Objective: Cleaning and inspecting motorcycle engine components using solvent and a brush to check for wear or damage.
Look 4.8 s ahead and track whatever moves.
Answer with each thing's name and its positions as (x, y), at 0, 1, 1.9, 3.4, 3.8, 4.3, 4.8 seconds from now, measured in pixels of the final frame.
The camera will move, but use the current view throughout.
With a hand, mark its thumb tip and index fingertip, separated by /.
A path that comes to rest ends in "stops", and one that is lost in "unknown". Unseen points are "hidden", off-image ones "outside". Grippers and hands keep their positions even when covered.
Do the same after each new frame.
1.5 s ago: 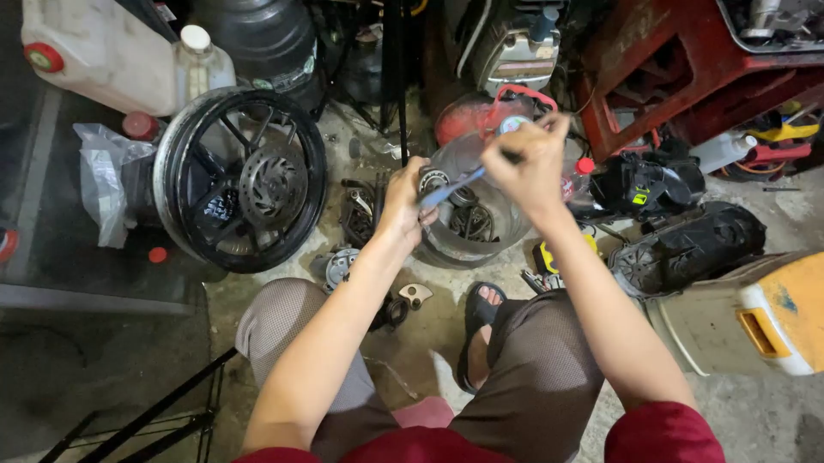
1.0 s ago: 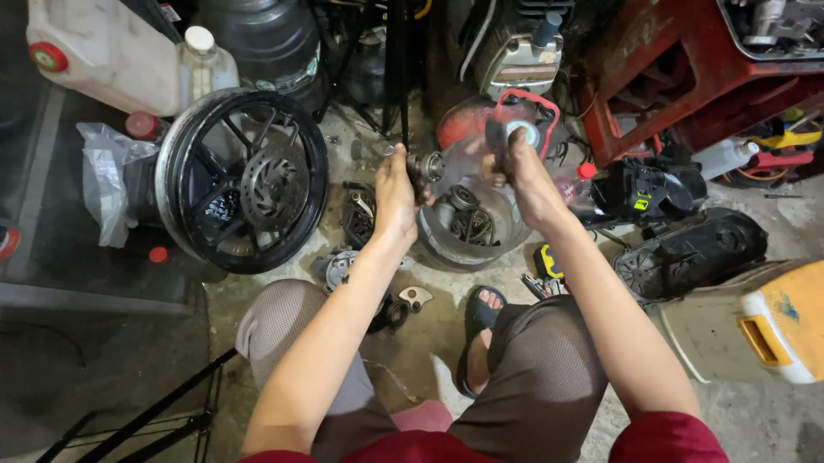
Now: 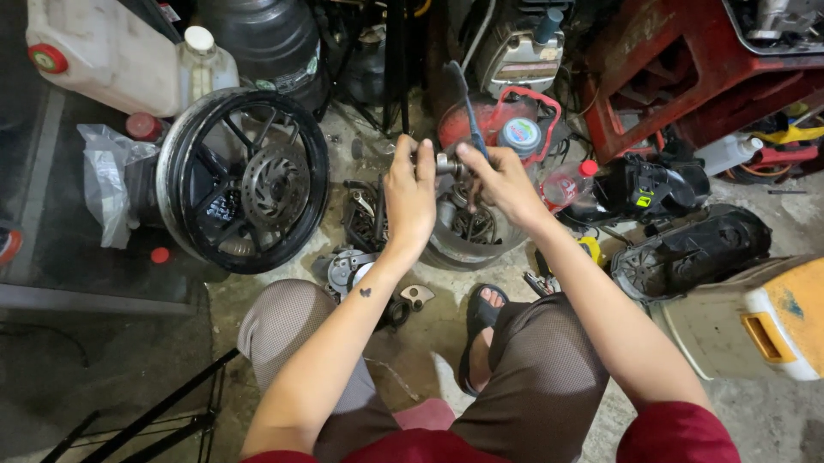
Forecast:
right hand: (460, 145)/(464, 177) (452, 176)/(462, 130) (454, 162)/(460, 178) (450, 182)/(453, 149) (466, 143)/(465, 193) (462, 152)/(461, 194) (464, 151)/(467, 194)

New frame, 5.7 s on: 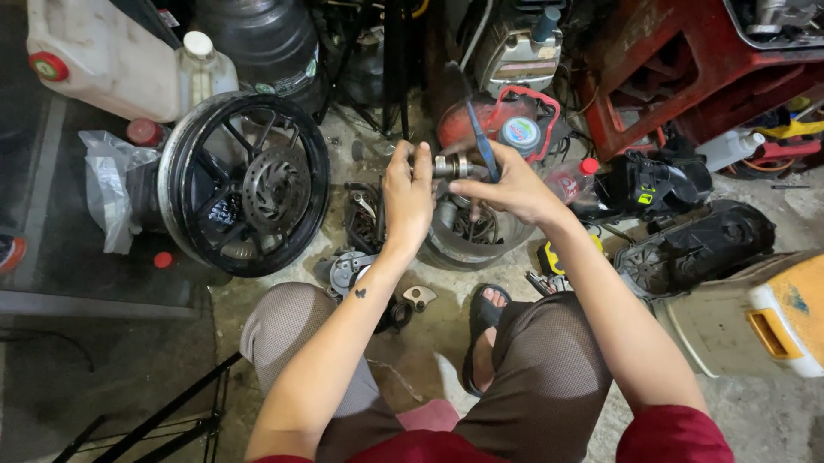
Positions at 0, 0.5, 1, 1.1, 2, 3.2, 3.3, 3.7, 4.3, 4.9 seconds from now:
metal camshaft with bearings: (442, 166) (441, 163) (440, 162) (440, 163) (441, 164) (401, 144) (403, 142) (390, 130) (383, 136) (391, 144)
blue toothbrush: (476, 126) (481, 121) (487, 120) (486, 123) (490, 123) (446, 146) (446, 151) (448, 155) (431, 152) (436, 153)
left hand: (415, 146)/(425, 162) (418, 145)/(429, 164) (416, 144)/(427, 163) (416, 144)/(426, 162) (418, 145)/(427, 161) (379, 123)/(395, 142) (391, 129)/(396, 146) (372, 117)/(380, 139) (372, 118)/(374, 142) (385, 124)/(388, 145)
right hand: (448, 186)/(448, 157) (457, 176)/(455, 142) (458, 168)/(453, 142) (454, 189)/(452, 151) (471, 157)/(463, 158) (465, 162)/(456, 150) (461, 166)/(453, 155) (454, 167)/(448, 151) (440, 175)/(432, 158) (449, 180)/(438, 157)

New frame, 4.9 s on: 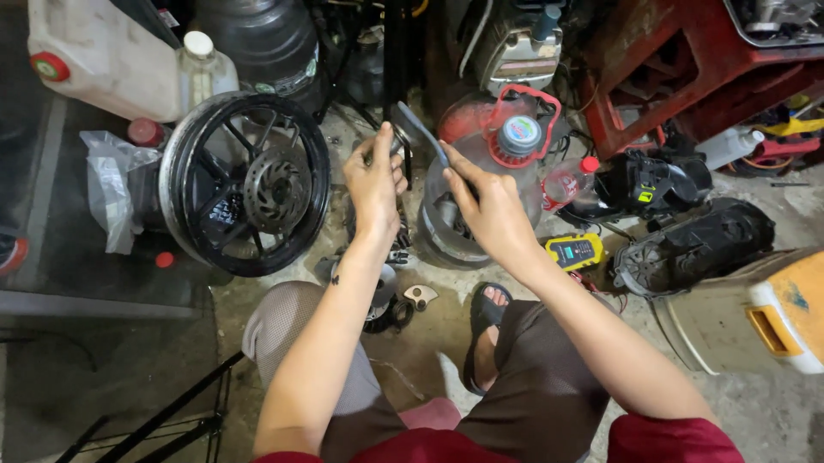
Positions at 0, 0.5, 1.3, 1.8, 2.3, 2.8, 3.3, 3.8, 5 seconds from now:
metal camshaft with bearings: (394, 143) (406, 141) (402, 136) (377, 131) (438, 162) (440, 165) (440, 164) (442, 165) (431, 172)
blue toothbrush: (439, 152) (443, 145) (451, 157) (461, 141) (473, 121) (471, 126) (489, 115) (492, 113) (508, 154)
left hand: (388, 123)/(391, 144) (395, 123)/(398, 141) (390, 119)/(389, 140) (365, 112)/(366, 133) (446, 142)/(436, 164) (444, 145)/(436, 166) (445, 146)/(440, 164) (445, 149)/(441, 167) (425, 150)/(429, 165)
right hand: (452, 179)/(441, 156) (453, 171)/(443, 146) (460, 160)/(446, 154) (474, 149)/(453, 146) (448, 170)/(455, 165) (448, 192)/(457, 155) (454, 171)/(462, 145) (468, 141)/(473, 164) (523, 133)/(533, 164)

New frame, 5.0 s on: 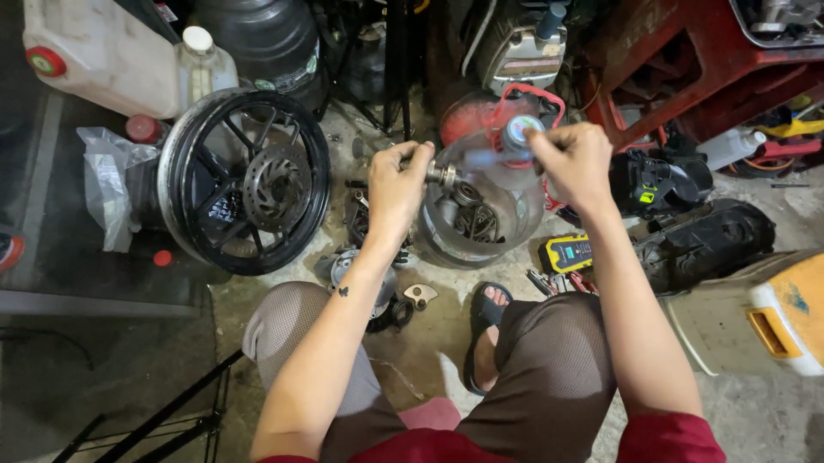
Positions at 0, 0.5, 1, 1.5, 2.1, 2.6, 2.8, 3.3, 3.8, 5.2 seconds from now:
metal camshaft with bearings: (435, 174) (432, 177) (440, 184) (436, 173) (446, 168) (446, 169) (440, 165) (434, 161) (390, 137) (401, 143)
blue toothbrush: (512, 156) (497, 174) (503, 159) (529, 105) (480, 128) (494, 125) (502, 117) (488, 111) (434, 167) (431, 164)
left hand: (429, 151)/(432, 166) (434, 158)/(436, 180) (435, 162)/(437, 183) (432, 143)/(435, 170) (430, 143)/(438, 163) (431, 145)/(439, 163) (422, 142)/(433, 166) (416, 137)/(429, 158) (362, 130)/(380, 142) (373, 133)/(385, 146)
right hand: (528, 134)/(538, 166) (511, 152)/(523, 178) (522, 140)/(531, 163) (551, 101)/(523, 143) (455, 147)/(460, 198) (465, 151)/(470, 196) (454, 172)/(462, 146) (500, 129)/(483, 159) (446, 188)/(455, 208) (438, 187)/(444, 189)

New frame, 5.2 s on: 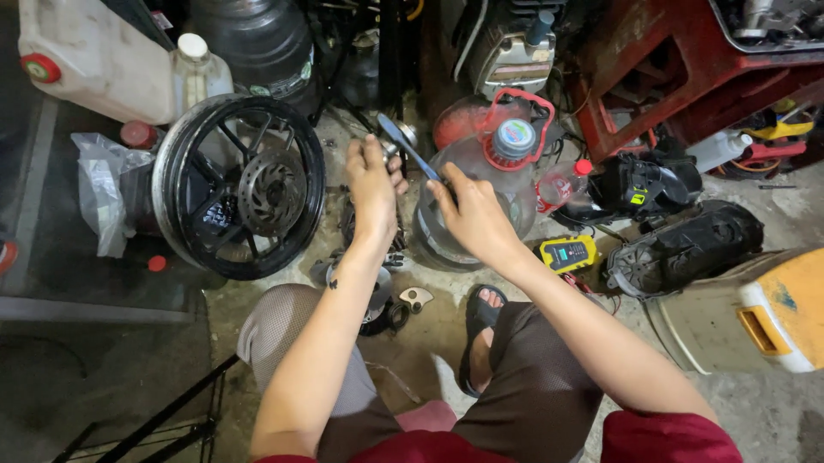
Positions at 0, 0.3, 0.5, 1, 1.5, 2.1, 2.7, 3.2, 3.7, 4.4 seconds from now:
metal camshaft with bearings: (394, 144) (396, 146) (374, 134) (404, 148) (392, 136) (392, 122) (447, 145) (459, 155) stops
blue toothbrush: (424, 165) (424, 164) (421, 173) (427, 158) (422, 162) (437, 158) (496, 105) (505, 108) (497, 108) (509, 107)
left hand: (366, 135)/(378, 147) (369, 135)/(380, 146) (345, 130)/(358, 139) (381, 135)/(390, 147) (367, 132)/(380, 143) (362, 119)/(376, 131) (426, 120)/(432, 140) (452, 132)/(455, 144) (448, 134)/(456, 153) (444, 133)/(450, 158)
right hand: (430, 187)/(437, 189) (433, 186)/(436, 190) (435, 195)/(437, 197) (433, 178)/(438, 175) (437, 185)/(437, 190) (454, 184)/(453, 170) (458, 171)/(470, 137) (489, 127)/(491, 169) (487, 131)/(481, 178) (464, 172)/(475, 132)

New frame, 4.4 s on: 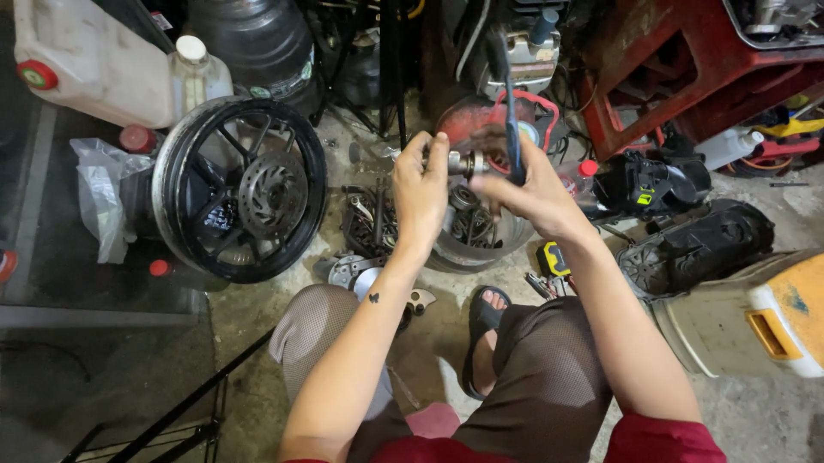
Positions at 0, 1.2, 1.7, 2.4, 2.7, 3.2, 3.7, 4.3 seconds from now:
metal camshaft with bearings: (458, 162) (460, 163) (454, 152) (441, 156) (438, 153) (459, 162) (467, 166) (471, 167)
blue toothbrush: (511, 113) (510, 110) (509, 114) (523, 97) (504, 124) (500, 159) (518, 152) (494, 175)
left hand: (444, 140)/(451, 164) (448, 138)/(451, 163) (446, 137)/(445, 137) (431, 132)/(442, 135) (468, 161)/(445, 136) (485, 203)/(466, 127) (487, 209)/(479, 134) (493, 210)/(484, 135)
right hand: (465, 180)/(476, 138) (478, 147)/(475, 161) (466, 176)/(476, 137) (537, 116)/(512, 126) (523, 125)/(505, 138) (502, 142)/(506, 160) (522, 133)/(534, 163) (500, 151)/(506, 172)

